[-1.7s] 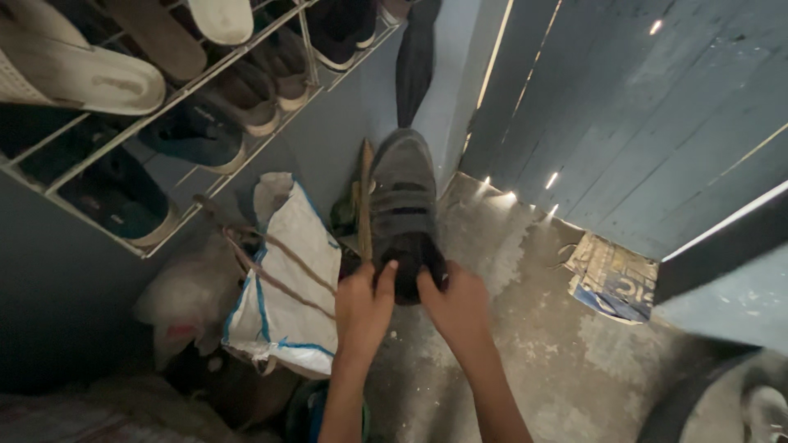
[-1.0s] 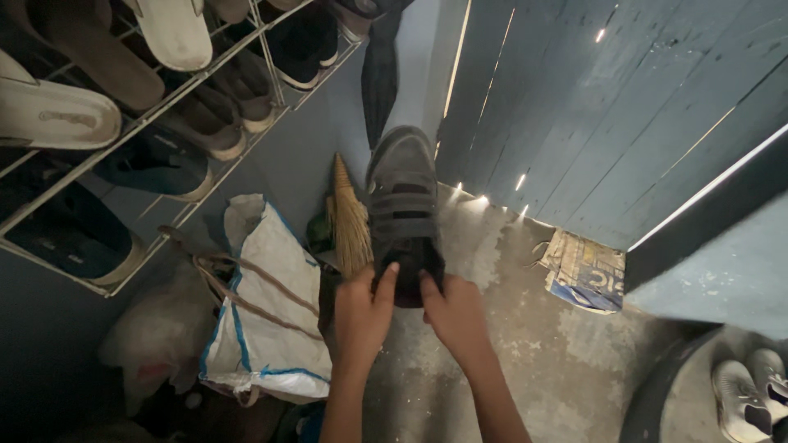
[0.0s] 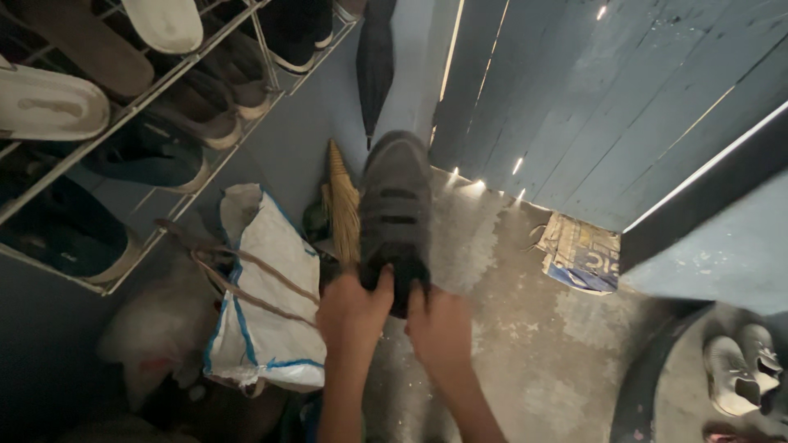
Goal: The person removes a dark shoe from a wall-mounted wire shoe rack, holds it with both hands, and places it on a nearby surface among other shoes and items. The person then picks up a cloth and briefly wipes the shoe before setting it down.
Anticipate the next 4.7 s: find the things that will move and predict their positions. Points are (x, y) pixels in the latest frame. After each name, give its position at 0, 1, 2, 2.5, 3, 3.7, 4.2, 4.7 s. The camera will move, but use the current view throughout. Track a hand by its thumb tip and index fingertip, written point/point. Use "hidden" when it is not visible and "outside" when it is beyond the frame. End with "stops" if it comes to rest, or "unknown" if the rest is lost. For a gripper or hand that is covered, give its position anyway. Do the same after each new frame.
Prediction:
dark gray velcro shoe: (395, 219) (387, 216) (378, 213) (373, 213) (370, 214) (367, 221) (371, 229) (381, 231)
left hand: (390, 268)/(364, 277) (381, 271)/(362, 273) (366, 257)/(362, 272) (360, 257)/(355, 279) (358, 259)/(350, 282) (353, 266)/(348, 291) (353, 267)/(348, 292) (360, 268)/(350, 297)
right hand: (416, 285)/(413, 310) (410, 275)/(407, 301) (401, 266)/(399, 299) (394, 267)/(395, 299) (391, 271)/(393, 304) (386, 278)/(385, 311) (393, 283)/(391, 319) (398, 289)/(397, 324)

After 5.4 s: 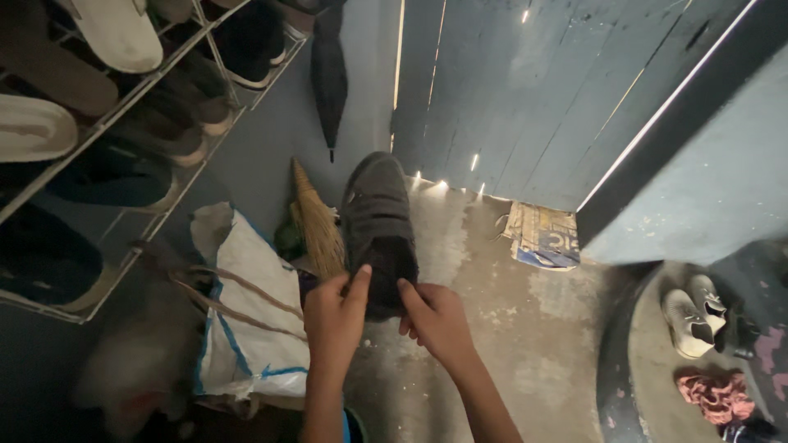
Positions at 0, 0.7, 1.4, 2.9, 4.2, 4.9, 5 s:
dark gray velcro shoe: (378, 234) (412, 228) (439, 225) (486, 235) (470, 212) (459, 215) (457, 217)
left hand: (366, 268)/(360, 298) (403, 262)/(393, 291) (428, 258)/(419, 284) (479, 267)/(469, 290) (453, 244)/(433, 266) (439, 248)/(427, 263) (436, 245)/(429, 259)
right hand: (402, 281)/(401, 314) (436, 272)/(435, 307) (464, 267)/(464, 303) (511, 264)/(513, 293) (485, 248)/(487, 279) (477, 251)/(477, 281) (473, 250)/(473, 285)

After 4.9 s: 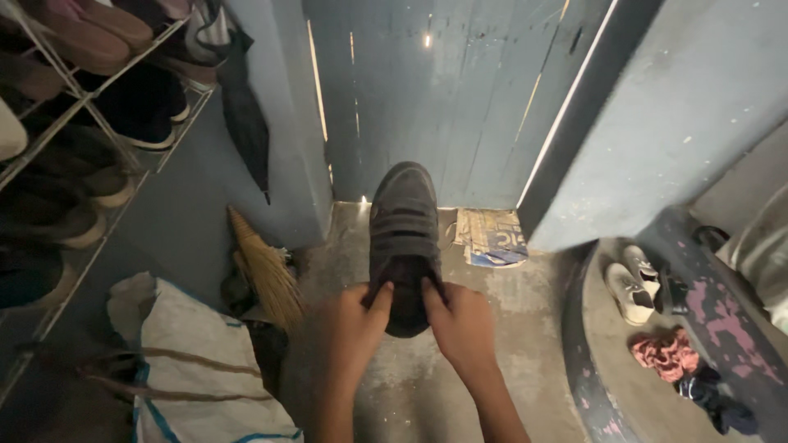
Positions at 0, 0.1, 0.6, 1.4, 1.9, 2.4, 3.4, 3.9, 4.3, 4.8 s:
dark gray velcro shoe: (404, 247) (402, 250) (410, 250) (466, 250) (494, 250) (486, 230) (479, 227) (518, 235) (529, 237) (533, 235)
left hand: (390, 286)/(382, 301) (387, 284)/(384, 297) (389, 287)/(386, 304) (448, 283)/(436, 306) (479, 282)/(470, 308) (474, 270)/(473, 285) (477, 266)/(473, 289) (513, 271)/(506, 283) (526, 272)/(519, 281) (534, 273)/(521, 298)
right hand: (428, 280)/(435, 309) (424, 281)/(431, 313) (428, 289)/(430, 319) (486, 288)/(487, 320) (517, 284)/(520, 317) (533, 274)/(524, 301) (554, 277)/(537, 269) (557, 278)/(542, 269) (557, 283)/(543, 283) (568, 277)/(545, 285)

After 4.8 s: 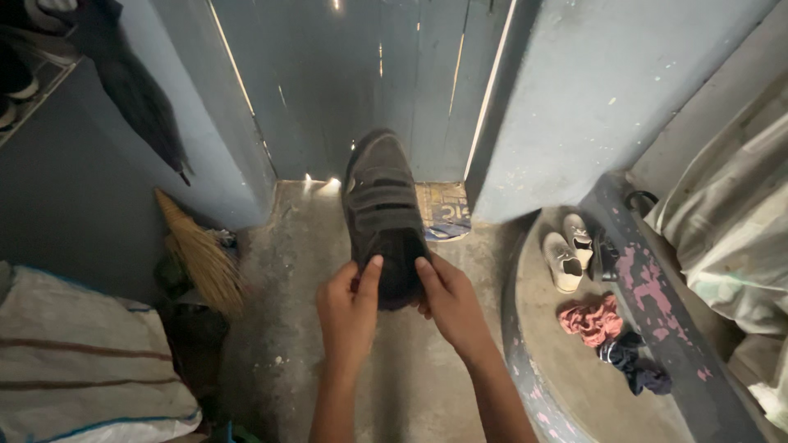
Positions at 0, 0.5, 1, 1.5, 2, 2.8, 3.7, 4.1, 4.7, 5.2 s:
dark gray velcro shoe: (383, 217) (387, 220) (380, 210) (372, 208) (371, 204) (349, 203) (333, 201) stops
left hand: (376, 258)/(371, 284) (373, 260)/(373, 277) (366, 250)/(364, 272) (357, 249)/(355, 275) (353, 244)/(347, 281) (330, 239)/(334, 261) (313, 237)/(323, 256) (308, 234)/(312, 261) (306, 236)/(314, 258) (309, 236)/(312, 266)
right hand: (419, 259)/(405, 268) (420, 264)/(407, 269) (418, 256)/(412, 252) (454, 248)/(429, 254) (463, 252)/(462, 229) (449, 250)/(445, 226) (437, 240)/(432, 214) (425, 245)/(410, 236) (416, 252)/(401, 250) (410, 270)/(400, 275)

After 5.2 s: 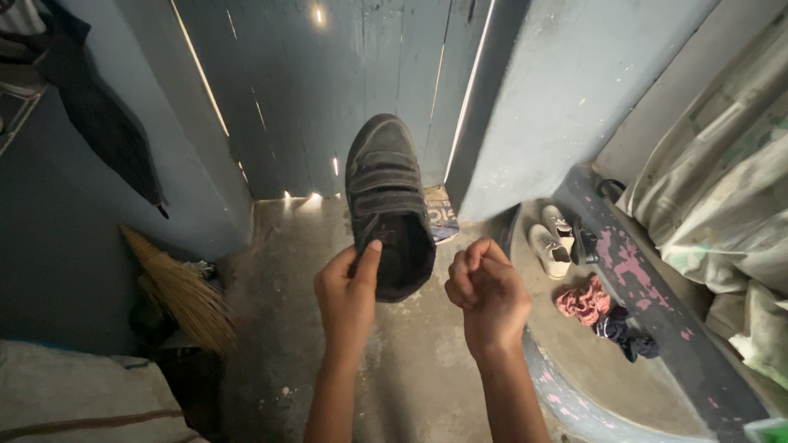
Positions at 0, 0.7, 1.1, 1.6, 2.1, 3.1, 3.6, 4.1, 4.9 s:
dark gray velcro shoe: (389, 206) (386, 208) (400, 201) (435, 207) (472, 213) (503, 216) (523, 220) (533, 228) (538, 237)
left hand: (375, 246)/(379, 274) (371, 245)/(376, 261) (384, 239)/(387, 265) (419, 244)/(420, 271) (458, 248)/(456, 267) (490, 252)/(480, 278) (513, 257)/(507, 276) (523, 267)/(513, 289) (525, 273)/(512, 303)
right hand: (487, 263)/(479, 269) (501, 255)/(490, 257) (534, 250)/(511, 282) (511, 260)/(494, 240) (495, 261)/(486, 253) (523, 270)/(514, 265) (546, 267)/(533, 272) (562, 273)/(551, 260) (566, 284)/(555, 270)

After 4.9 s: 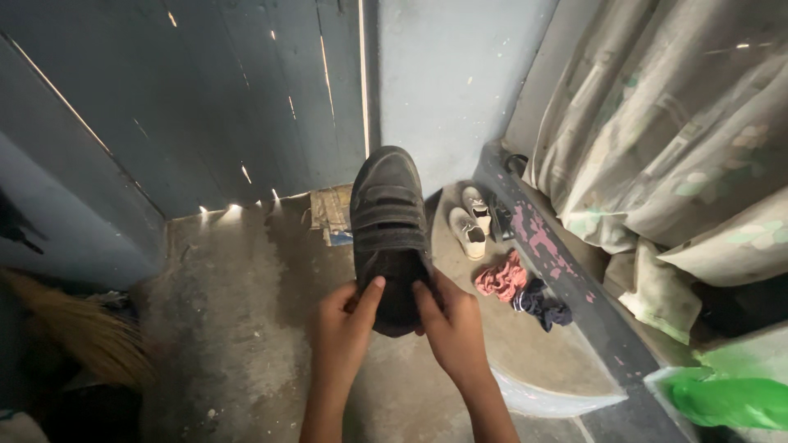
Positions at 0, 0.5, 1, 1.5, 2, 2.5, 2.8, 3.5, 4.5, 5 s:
dark gray velcro shoe: (390, 239) (375, 236) (364, 243) (366, 245) (368, 250) (376, 248) (379, 246) (387, 243) (400, 245) (403, 247)
left hand: (379, 281)/(371, 314) (364, 284)/(361, 312) (351, 287)/(347, 320) (350, 289)/(346, 324) (352, 292)/(348, 329) (359, 289)/(355, 322) (360, 285)/(352, 321) (370, 283)/(362, 320) (388, 287)/(378, 324) (393, 288)/(383, 325)
right hand: (419, 287)/(414, 271) (404, 286)/(399, 270) (395, 292)/(392, 295) (393, 294)/(388, 293) (397, 300)/(392, 293) (403, 298)/(399, 306) (404, 296)/(399, 287) (414, 293)/(406, 289) (431, 292)/(423, 280) (435, 293)/(426, 287)

